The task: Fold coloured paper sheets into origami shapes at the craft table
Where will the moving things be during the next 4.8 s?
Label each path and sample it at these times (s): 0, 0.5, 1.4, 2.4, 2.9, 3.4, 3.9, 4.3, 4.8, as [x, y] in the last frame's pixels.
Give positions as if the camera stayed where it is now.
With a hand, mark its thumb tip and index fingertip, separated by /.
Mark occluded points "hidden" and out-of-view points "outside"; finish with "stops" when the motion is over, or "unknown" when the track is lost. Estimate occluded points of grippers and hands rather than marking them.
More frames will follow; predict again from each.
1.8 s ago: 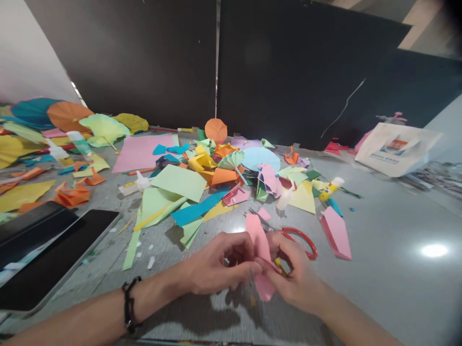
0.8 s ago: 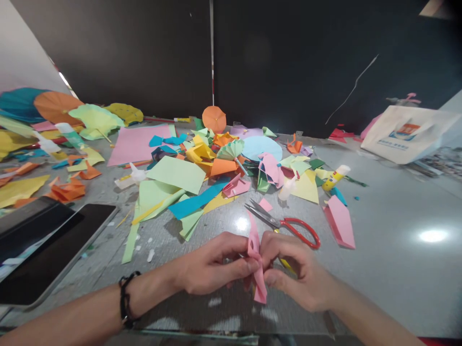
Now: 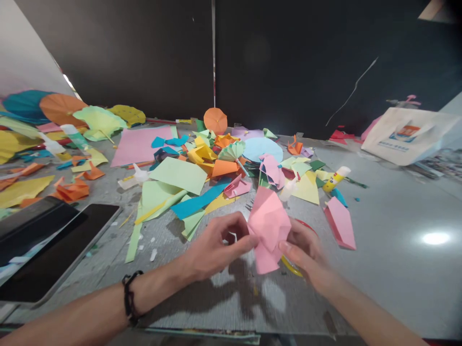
pink folded origami piece: [269, 229] [266, 218] [322, 229] stops
light green pleated origami piece: [192, 225] [192, 225] [185, 225] [250, 218] [239, 209] [242, 211] [237, 213] [236, 210] [229, 205]
blue folded paper strip: [199, 202] [199, 202] [199, 202] [199, 202] [199, 202] [199, 202] [199, 202] [208, 192] [215, 188]
left hand: [262, 238]/[249, 243] [256, 231]/[247, 231] outside/[231, 325] [242, 214]/[235, 222] [231, 195]/[224, 204] [234, 196]/[229, 204] [241, 216]/[237, 218] [214, 190]/[211, 189] [205, 200]/[208, 177]
right hand: [279, 244]/[271, 240] [277, 230]/[284, 240] [202, 236]/[192, 223] [259, 204]/[252, 212] [252, 219]/[254, 225] [251, 221]/[255, 227] [257, 212]/[262, 210] [259, 210]/[255, 209] [251, 221]/[251, 219]

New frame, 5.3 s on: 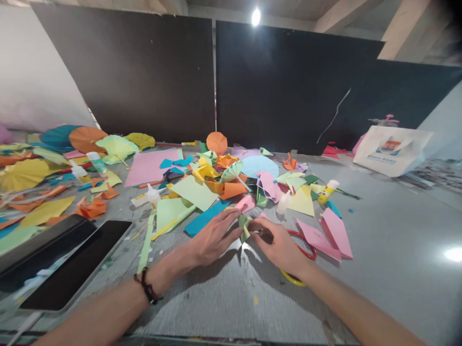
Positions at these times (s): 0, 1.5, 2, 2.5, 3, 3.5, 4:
light green pleated origami piece: [245, 228] [239, 251] stops
flat pink paper sheet: [150, 166] hidden [154, 158] [139, 91] [240, 208] [240, 215] [229, 214]
right hand: [250, 233]/[245, 231] [254, 232]/[247, 229] [254, 233]/[247, 228] [255, 232]/[248, 230] [256, 234]/[248, 222] [270, 237]/[253, 221] [265, 234]/[274, 207]

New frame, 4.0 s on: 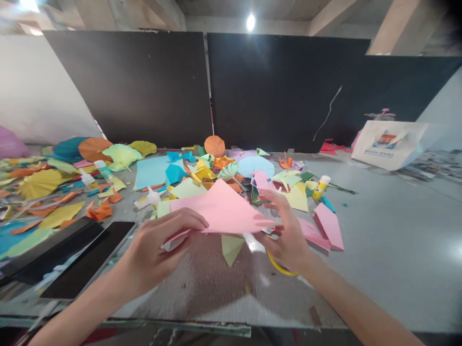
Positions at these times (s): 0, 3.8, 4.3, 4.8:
flat pink paper sheet: [222, 210] [153, 170] stops
left hand: [194, 230]/[205, 234] [157, 187]/[165, 178] unknown
right hand: [253, 227]/[259, 202] [261, 232]/[255, 226] stops

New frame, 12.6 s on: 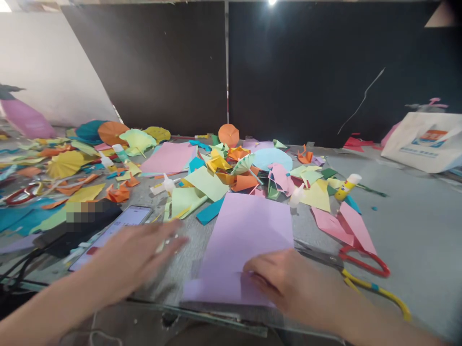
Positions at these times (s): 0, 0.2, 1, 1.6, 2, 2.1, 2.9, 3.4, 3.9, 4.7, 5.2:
purple paper sheet: [247, 250] [248, 253] [254, 252] [254, 266] [254, 266] [254, 266] [256, 268] stops
right hand: [260, 279]/[249, 286] [255, 280]/[247, 281] [258, 269]/[261, 270] [260, 246]/[261, 249] [259, 251]/[249, 252] [260, 250]/[248, 250] [264, 256]/[247, 253] [265, 254]/[251, 255] [266, 254]/[254, 256] [269, 257]/[257, 257] [270, 261]/[256, 262]

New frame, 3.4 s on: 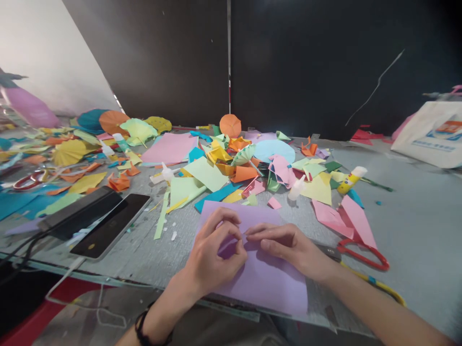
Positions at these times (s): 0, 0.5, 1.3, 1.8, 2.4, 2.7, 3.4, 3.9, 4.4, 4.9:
purple paper sheet: [250, 257] [250, 257] [250, 258] [250, 259] [251, 260] [251, 260] [252, 263] [253, 265] stops
left hand: [235, 239]/[242, 243] [235, 241]/[240, 246] [232, 237]/[236, 242] [241, 246]/[250, 247] [239, 254]/[250, 258] [238, 254]/[246, 258] [236, 255]/[246, 258] [237, 256]/[246, 258] [239, 256]/[251, 259] [239, 258]/[248, 262]
right hand: [259, 244]/[245, 244] [260, 243]/[248, 245] [263, 247]/[251, 247] [263, 251]/[250, 251] [265, 260]/[251, 258] [264, 261]/[250, 259] [264, 263]/[250, 261] [263, 264]/[249, 261] [265, 266]/[250, 262] [258, 268]/[247, 266]

